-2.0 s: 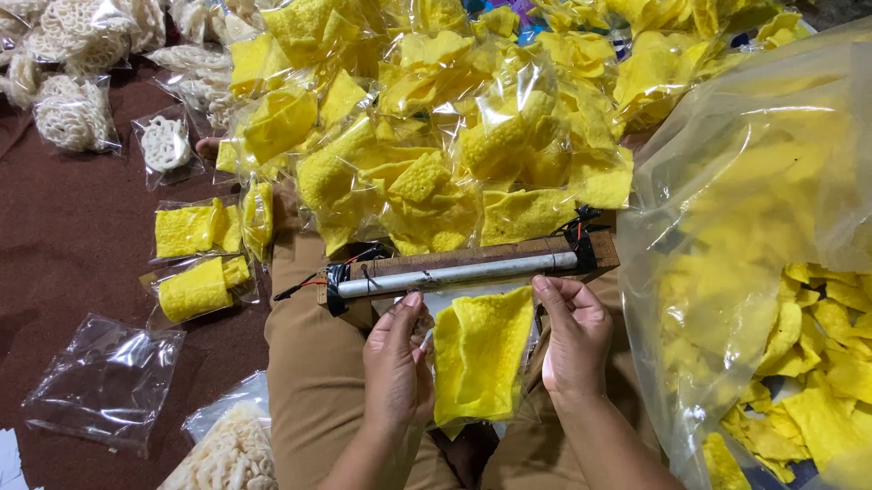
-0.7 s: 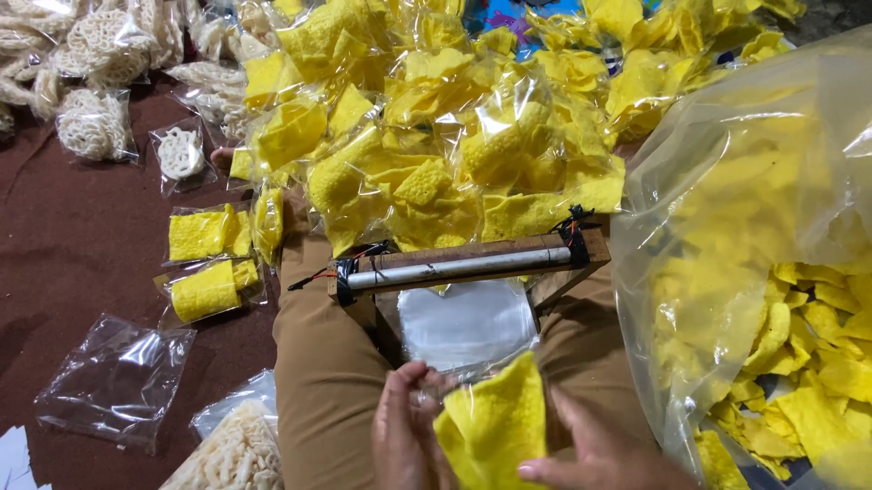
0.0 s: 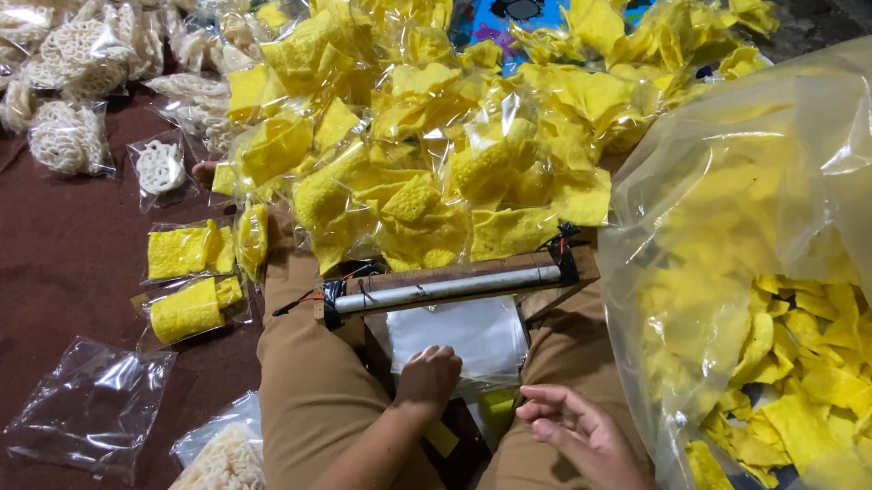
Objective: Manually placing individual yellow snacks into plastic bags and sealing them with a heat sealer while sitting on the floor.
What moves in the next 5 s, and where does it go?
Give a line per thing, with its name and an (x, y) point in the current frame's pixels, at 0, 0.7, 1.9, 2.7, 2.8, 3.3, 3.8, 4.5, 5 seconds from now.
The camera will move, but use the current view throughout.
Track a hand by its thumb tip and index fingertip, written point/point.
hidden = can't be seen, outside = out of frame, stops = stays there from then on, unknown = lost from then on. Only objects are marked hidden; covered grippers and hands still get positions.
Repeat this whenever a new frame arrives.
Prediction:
small clear plastic bag: hidden (524, 428) (507, 446) (507, 431) (500, 430) (494, 426) (521, 454) (542, 444) (552, 432)
flat yellow cracker: hidden hidden hidden (578, 466) (562, 466) (511, 427) (536, 470) (550, 447) (550, 442)
left hand: (448, 362)/(446, 373) (499, 410)/(498, 409) (471, 428)/(481, 408) (505, 394)/(500, 375) (494, 397)/(493, 377) (538, 454)/(544, 414) (529, 446)/(539, 399) (572, 473)/(601, 436) (549, 442)/(547, 403)
right hand: (539, 429)/(525, 393) (581, 418)/(592, 395) (867, 417)/(842, 412) outside outside (577, 484)/(572, 464) outside/(538, 470) outside (774, 367)/(781, 356)

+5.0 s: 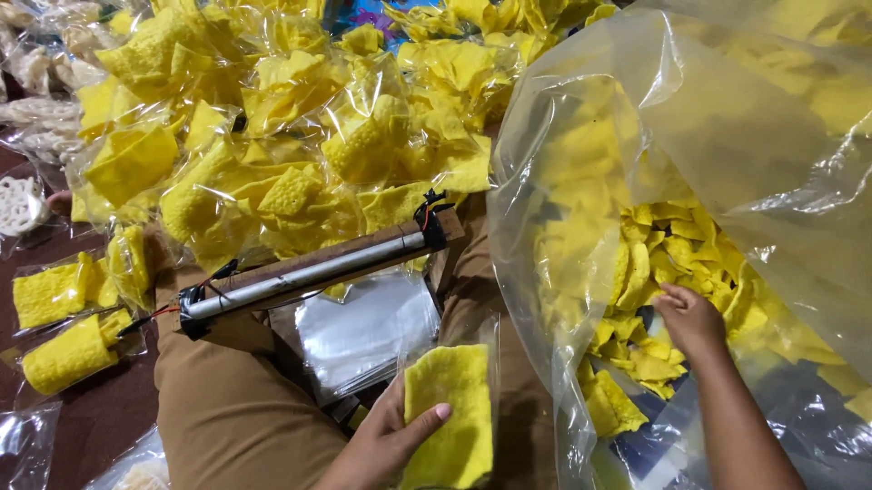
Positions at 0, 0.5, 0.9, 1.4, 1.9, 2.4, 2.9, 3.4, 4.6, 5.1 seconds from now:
small clear plastic bag: (450, 406) (472, 397) (487, 422) (508, 436) (506, 435) (493, 448) (440, 423) (401, 424) (381, 409) (370, 375)
flat yellow cracker: (448, 415) (470, 404) (483, 429) (489, 444) hidden hidden hidden hidden hidden hidden
curled yellow cracker: hidden (649, 282) (652, 306) (535, 414) (522, 425) (497, 444) hidden hidden hidden hidden
left hand: (443, 416)/(446, 378) (472, 401)/(473, 371) (488, 430)/(492, 389) (512, 461)/(518, 421) (508, 435)/(509, 426) (502, 451)/(498, 419) (439, 460)/(434, 401) (395, 476)/(375, 386) (307, 413)/(288, 396) (310, 387)/(311, 379)
right hand: (658, 302)/(664, 291) (690, 314)/(694, 292) (734, 325)/(734, 296) (563, 382)/(554, 371) (557, 387)/(547, 377) (523, 434)/(528, 429) (492, 418)/(493, 391) (496, 420)/(462, 402) (469, 377)/(480, 370) (431, 371)/(432, 369)

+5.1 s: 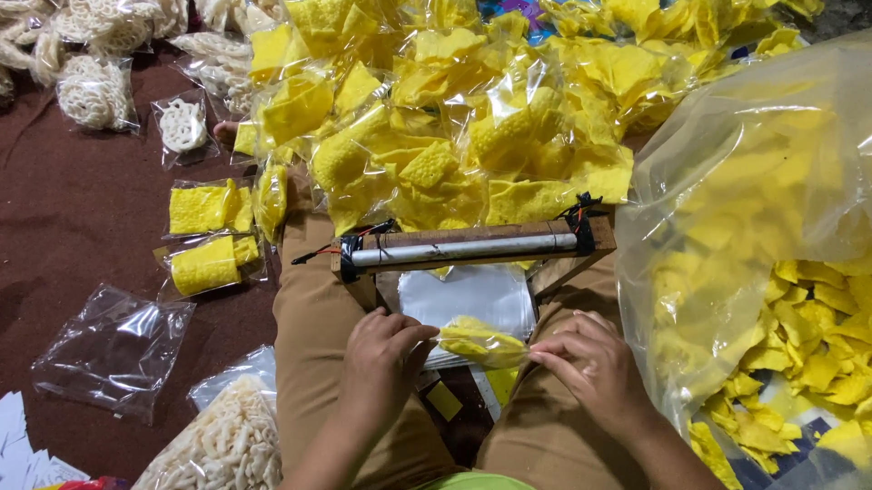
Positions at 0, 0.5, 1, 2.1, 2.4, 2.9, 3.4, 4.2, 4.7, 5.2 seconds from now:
small clear plastic bag: (482, 344) (490, 327) (492, 324) (511, 368) (508, 407) hidden hidden hidden hidden hidden
small clear plastic bag: hidden hidden hidden hidden hidden hidden hidden hidden (554, 406) (523, 371)
left hand: (428, 341)/(431, 334) (428, 272)/(435, 276) (427, 271)/(430, 282) (496, 391)/(493, 389) (422, 367)/(426, 361) outside outside (71, 240)/(71, 227) (527, 392)/(536, 375) (487, 382)/(479, 364)
right hand: (540, 356)/(540, 354) (552, 269)/(557, 266) (553, 269)/(559, 266) (514, 398)/(498, 383) (525, 470)/(532, 352) (481, 361)/(476, 332) (489, 346)/(486, 347) (505, 426)/(503, 425) (589, 406)/(600, 407) (824, 324)/(817, 322)

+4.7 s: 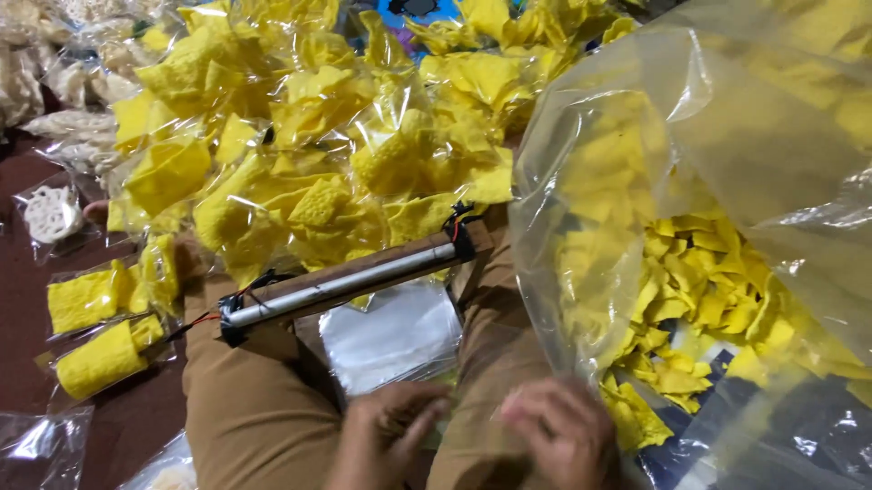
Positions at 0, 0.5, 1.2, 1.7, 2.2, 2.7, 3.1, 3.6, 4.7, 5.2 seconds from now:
small clear plastic bag: (470, 422) (442, 392) (422, 402) (427, 411) (437, 407) (465, 398) (459, 398) (464, 402) (497, 416) (496, 422)
flat square yellow cracker: hidden hidden hidden (710, 267) (700, 287) (545, 416) (499, 417) (484, 411) (497, 421) (496, 423)
left hand: (442, 415)/(448, 395) (407, 413)/(396, 397) (402, 429)/(397, 413) (405, 430)/(407, 419) (398, 428)/(410, 408) (463, 374)/(458, 367) (481, 410)/(474, 384) (462, 412)/(456, 360) (486, 446)/(482, 397) (480, 420)/(488, 392)
right hand: (505, 412)/(513, 412) (699, 280)/(696, 279) (681, 279)/(683, 266) (714, 284)/(721, 263) (741, 327)/(730, 305) (594, 476)/(565, 433) (531, 480)/(509, 441) (529, 455)/(543, 415) (671, 318)/(673, 303) (671, 329)/(688, 265)

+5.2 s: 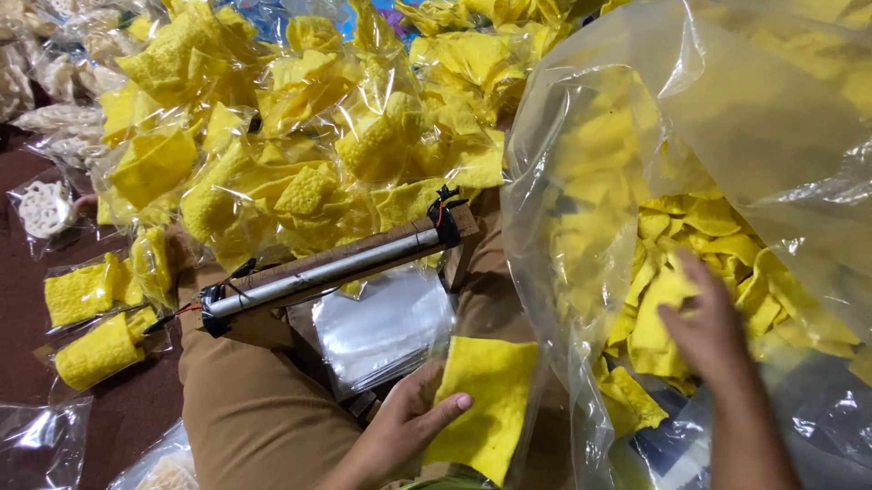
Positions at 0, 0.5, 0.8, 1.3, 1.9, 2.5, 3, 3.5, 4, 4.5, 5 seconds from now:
small clear plastic bag: (484, 404) (513, 423) (514, 426) (528, 442) (520, 432) (514, 429) (494, 437) (499, 425) (470, 440) (414, 400) (409, 395)
flat square yellow cracker: (484, 406) (513, 430) (503, 433) (518, 445) (519, 416) (514, 422) (491, 428) (482, 424) (445, 429) hidden hidden
curved yellow cracker: (664, 316) (615, 283) (551, 365) (560, 450) (541, 477) (514, 456) (502, 466) hidden hidden hidden hidden
small textured yellow cracker: (629, 402) (629, 402) (629, 402) (626, 398) (623, 395) (585, 315) (543, 351) (537, 412) (505, 423) hidden hidden
left hand: (467, 402)/(477, 374) (503, 425)/(511, 406) (506, 428)/(518, 401) (524, 453)/(533, 415) (505, 421)/(514, 377) (528, 461)/(519, 384) (494, 477)/(505, 414) (489, 467)/(497, 420) (456, 466)/(453, 416) (348, 421)/(356, 405) (332, 387)/(343, 362)
right hand: (663, 311)/(682, 245) (643, 293)/(666, 255) (578, 360)/(572, 326) (555, 407)/(569, 404) (644, 387)/(640, 383) (609, 332)/(621, 270) (551, 343)/(542, 305) (544, 430)/(533, 373) (534, 434)/(519, 363) (487, 406)/(468, 388) (476, 348)/(451, 312)

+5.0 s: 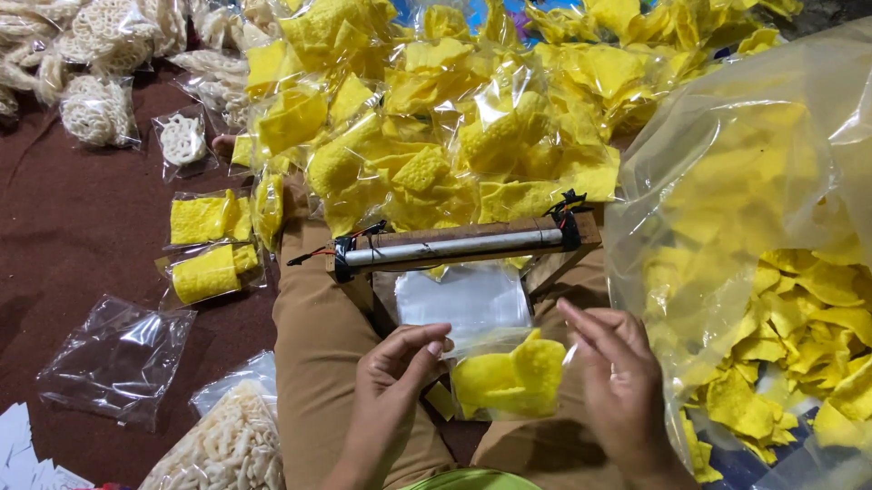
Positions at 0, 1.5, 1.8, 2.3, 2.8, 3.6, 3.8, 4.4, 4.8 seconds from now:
small clear plastic bag: (508, 374) (513, 353) (483, 344) (483, 337) (484, 330) (483, 329) (485, 333) (475, 380) (614, 248)
left hand: (439, 349)/(449, 330) (445, 356)/(458, 345) (427, 348)/(434, 334) (420, 277)/(425, 282) (420, 273)/(424, 284) (417, 275)/(421, 288) (423, 285)/(429, 285) (413, 374)/(413, 374) (471, 343)/(473, 334)
right hand: (579, 346)/(562, 306) (592, 358)/(574, 338) (542, 350)/(540, 347) (540, 273)/(546, 271) (539, 269)/(543, 265) (539, 271)/(544, 267) (548, 279)/(551, 273) (584, 342)/(576, 341) (715, 283)/(606, 257)

